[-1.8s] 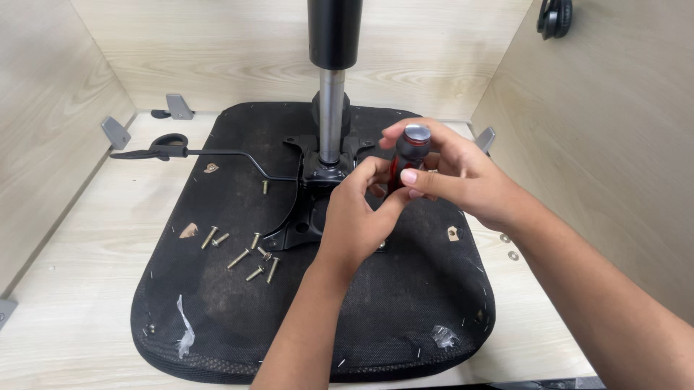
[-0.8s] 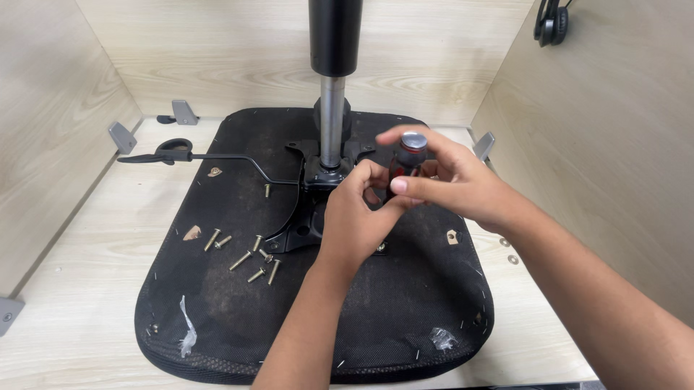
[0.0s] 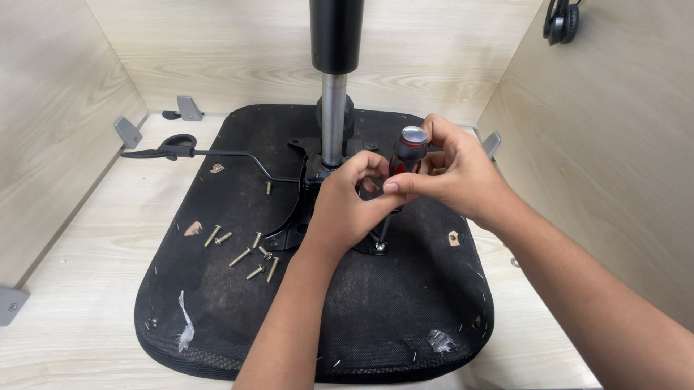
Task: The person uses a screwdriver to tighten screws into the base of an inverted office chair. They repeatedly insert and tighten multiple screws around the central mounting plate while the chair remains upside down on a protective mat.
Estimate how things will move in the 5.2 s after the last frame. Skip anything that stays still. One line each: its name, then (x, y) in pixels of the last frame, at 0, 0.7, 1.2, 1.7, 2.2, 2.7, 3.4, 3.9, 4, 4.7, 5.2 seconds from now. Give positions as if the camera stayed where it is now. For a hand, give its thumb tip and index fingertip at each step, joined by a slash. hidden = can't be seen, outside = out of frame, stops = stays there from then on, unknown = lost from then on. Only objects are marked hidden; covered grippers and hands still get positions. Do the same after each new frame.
left hand: (411, 197)/(392, 179) (399, 185)/(398, 167) (405, 192)/(396, 180) (411, 194)/(392, 179) (408, 197)/(406, 180) (407, 194)/(409, 173) (409, 195)/(405, 175) (400, 194)/(393, 171) (408, 203)/(401, 177) (402, 192)/(397, 170) (411, 195)/(411, 178)
right hand: (388, 185)/(409, 157) (392, 170)/(396, 142) (393, 165)/(376, 138) (387, 180)/(403, 150) (399, 182)/(396, 155) (407, 177)/(391, 142) (387, 188)/(388, 152) (398, 183)/(399, 160) (393, 189)/(399, 161) (397, 183)/(397, 154) (402, 184)/(397, 145)

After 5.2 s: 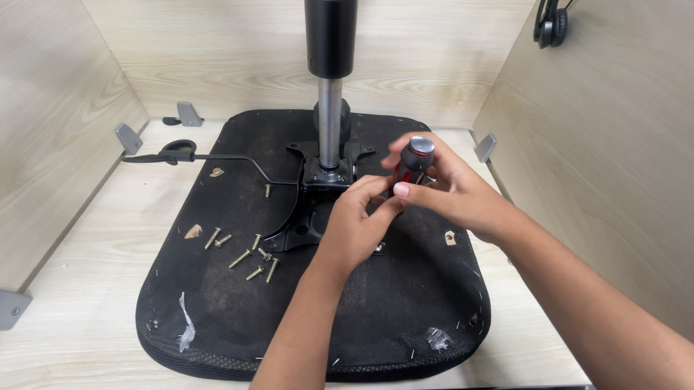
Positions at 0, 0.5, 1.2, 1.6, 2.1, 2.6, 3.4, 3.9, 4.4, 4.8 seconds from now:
red and black screwdriver: (404, 181) (403, 184) (404, 181) (405, 181) (399, 177) (397, 178) (385, 179) (400, 182) stops
left hand: (408, 198)/(408, 182) (412, 211)/(396, 187) (404, 201)/(403, 172) (404, 195)/(405, 181) (395, 196)/(396, 171) (398, 192)/(402, 180) (394, 196)/(387, 174) (409, 201)/(395, 180) (402, 208)/(401, 183) (406, 207)/(404, 187)
right hand: (398, 188)/(393, 150) (394, 201)/(406, 171) (394, 193)/(399, 164) (383, 188)/(393, 163) (396, 185)/(406, 158) (403, 180)/(386, 137) (391, 183)/(379, 139) (386, 195)/(402, 165) (389, 197)/(394, 164) (380, 195)/(395, 163)

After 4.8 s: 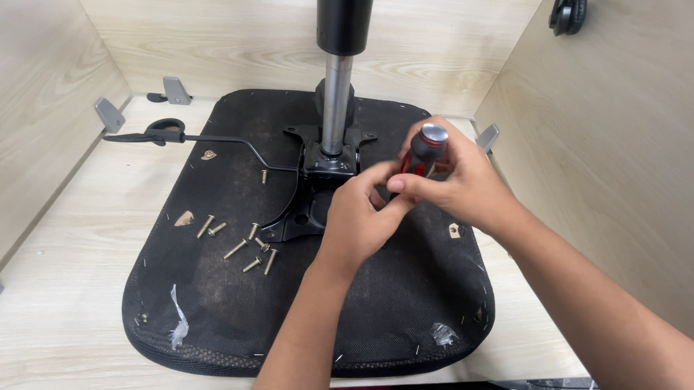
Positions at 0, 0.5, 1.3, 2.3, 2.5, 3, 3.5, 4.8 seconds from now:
red and black screwdriver: (412, 171) (392, 166) (394, 166) (399, 167) (395, 170) (405, 172) (402, 170) (398, 169)
left hand: (416, 197)/(413, 176) (398, 184)/(395, 172) (400, 188)/(398, 177) (402, 185)/(391, 168) (410, 190)/(396, 175) (409, 190)/(410, 176) (419, 188)/(406, 164) (409, 193)/(388, 176)
right hand: (390, 184)/(406, 150) (394, 170)/(384, 126) (388, 168)/(371, 132) (394, 179)/(392, 145) (382, 188)/(402, 152) (404, 172)/(382, 135) (384, 177)/(409, 152) (410, 162)/(385, 119)

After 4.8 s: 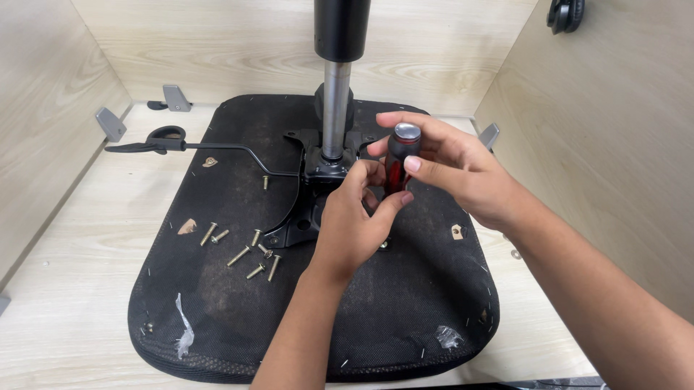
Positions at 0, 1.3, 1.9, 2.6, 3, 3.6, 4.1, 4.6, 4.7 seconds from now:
red and black screwdriver: (397, 173) (400, 173) (400, 171) (394, 171) (396, 171) (398, 172) (401, 171) (378, 167) (383, 166)
left hand: (409, 197)/(388, 179) (415, 196)/(400, 182) (409, 194)/(394, 177) (403, 189)/(399, 173) (407, 196)/(402, 179) (413, 196)/(396, 183) (396, 194)/(390, 171) (374, 179)/(374, 161) (374, 182)/(378, 166)
right hand: (409, 166)/(383, 123) (390, 180)/(408, 139) (396, 175)/(395, 139) (405, 173)/(384, 134) (396, 180)/(390, 145) (405, 179)/(384, 150) (394, 185)/(410, 158) (396, 160)/(381, 114) (395, 161)/(378, 111)

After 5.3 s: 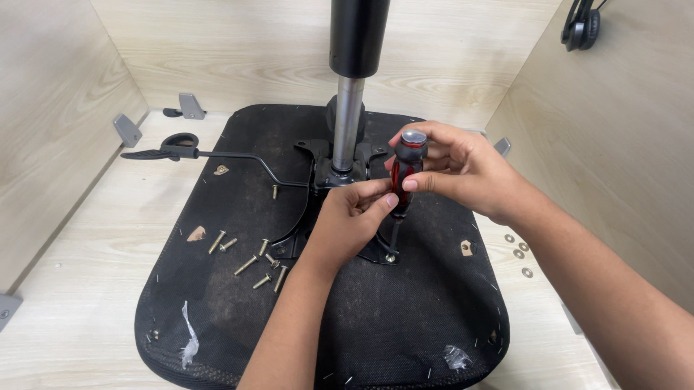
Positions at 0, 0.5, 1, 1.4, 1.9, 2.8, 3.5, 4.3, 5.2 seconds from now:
red and black screwdriver: (403, 183) (397, 187) (400, 191) (424, 187) (468, 180) (424, 190) (327, 194) (325, 198) (334, 196)
long silver screw: (217, 242) (217, 242) (217, 242) (217, 242) (217, 242) (217, 242) (222, 242) (228, 243) (256, 235)
left hand: (394, 198)/(402, 183) (387, 198)/(397, 185) (378, 247)/(381, 232) (390, 254)/(390, 250) (397, 262)/(389, 260) (319, 255)/(324, 249) (240, 256)/(245, 240) (232, 236)/(242, 231) (264, 243)/(263, 239)
right hand: (408, 183)/(394, 146) (393, 199)/(389, 151) (391, 200)/(403, 145) (420, 183)/(436, 138) (492, 149)/(500, 127) (442, 159)/(450, 138) (322, 158)/(319, 124) (308, 156)/(307, 134) (324, 152)/(316, 137)

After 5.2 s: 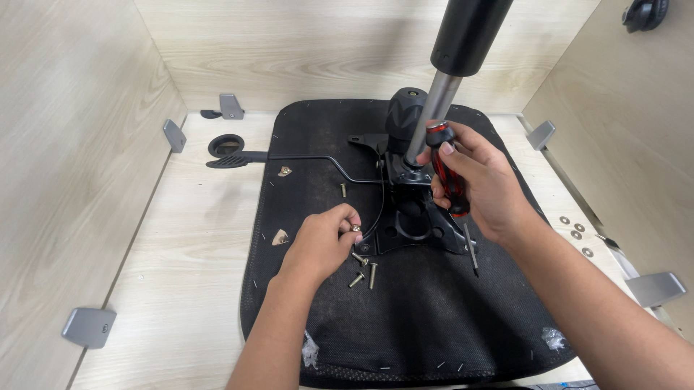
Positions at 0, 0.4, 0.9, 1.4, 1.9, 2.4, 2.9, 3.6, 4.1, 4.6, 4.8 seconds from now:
red and black screwdriver: (452, 186) (452, 186) (451, 187) (450, 160) (415, 159) (410, 163) (405, 163) (401, 162) (388, 160) (393, 163) (387, 163)
long silver screw: (355, 229) (362, 236) (367, 239) (367, 241) (367, 239) (367, 240) (368, 239) stops
left hand: (358, 236)/(355, 233) (364, 243)/(363, 239) (371, 249)/(368, 240) (368, 255)/(369, 237) (369, 247)/(367, 244) (369, 247)/(367, 240) (368, 245)/(368, 241) (369, 242)/(367, 238) (371, 247)/(364, 240) (375, 244)/(368, 236) (374, 239)/(366, 231)
right hand: (446, 143)/(426, 128) (446, 142)/(425, 128) (445, 143)/(424, 130) (462, 113)/(446, 110) (431, 127)/(433, 105) (422, 134)/(423, 114) (409, 145)/(409, 111) (409, 145)/(405, 110) (394, 160)/(387, 92) (371, 161)/(386, 109) (388, 154)/(376, 103)

